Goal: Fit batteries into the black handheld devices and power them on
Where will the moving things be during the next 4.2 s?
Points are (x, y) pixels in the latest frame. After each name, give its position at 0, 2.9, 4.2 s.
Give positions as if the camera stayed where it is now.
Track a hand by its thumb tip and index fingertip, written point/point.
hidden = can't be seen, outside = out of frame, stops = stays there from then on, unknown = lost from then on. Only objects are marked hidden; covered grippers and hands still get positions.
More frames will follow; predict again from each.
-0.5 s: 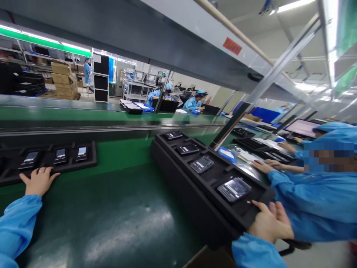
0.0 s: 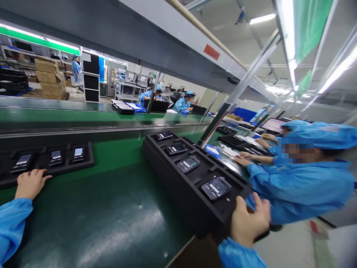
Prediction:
black handheld device: (55, 157) (76, 223) (84, 240)
black foam tray with lit devices: (32, 164) (68, 247) (68, 247)
black foam tray with dark-screen devices: (194, 170) (159, 147) (159, 147)
left hand: (47, 174)/(44, 170) (83, 217)/(67, 198) (94, 247)/(56, 208)
right hand: (237, 197)/(252, 191) (101, 231)/(96, 226) (100, 252)/(92, 213)

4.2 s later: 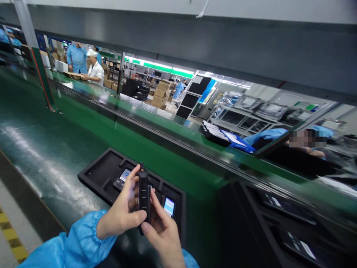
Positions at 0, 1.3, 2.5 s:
black handheld device: (144, 198) (145, 203) (144, 208)
left hand: (147, 211)/(137, 167) (145, 230)/(143, 171) (140, 201)/(144, 171)
right hand: (143, 222)/(150, 192) (145, 230)/(149, 195) unknown

